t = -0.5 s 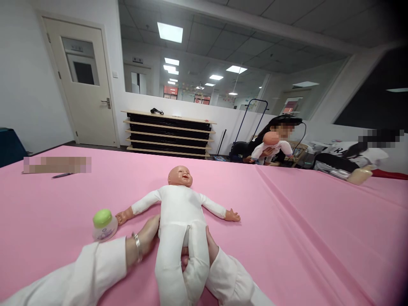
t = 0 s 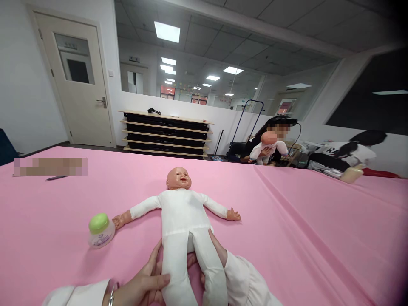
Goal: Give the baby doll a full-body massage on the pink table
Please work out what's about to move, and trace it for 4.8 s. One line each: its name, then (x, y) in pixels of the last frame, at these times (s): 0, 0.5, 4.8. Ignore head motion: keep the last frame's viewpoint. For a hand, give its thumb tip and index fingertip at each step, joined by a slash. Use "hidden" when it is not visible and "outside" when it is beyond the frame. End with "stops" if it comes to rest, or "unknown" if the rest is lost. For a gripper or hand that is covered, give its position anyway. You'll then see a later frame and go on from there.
baby doll with white cloth body: (184, 218) (184, 218) (286, 225)
left hand: (170, 271)/(173, 235) (162, 253)/(163, 230) (271, 247)/(306, 277)

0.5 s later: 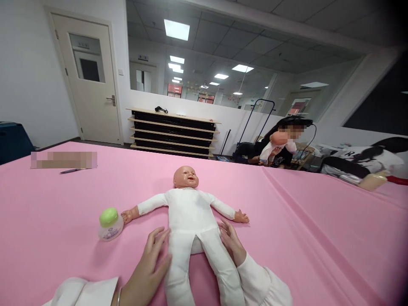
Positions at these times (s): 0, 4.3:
baby doll with white cloth body: (191, 217) (300, 232)
left hand: (169, 251)/(169, 228) (283, 254)/(321, 289)

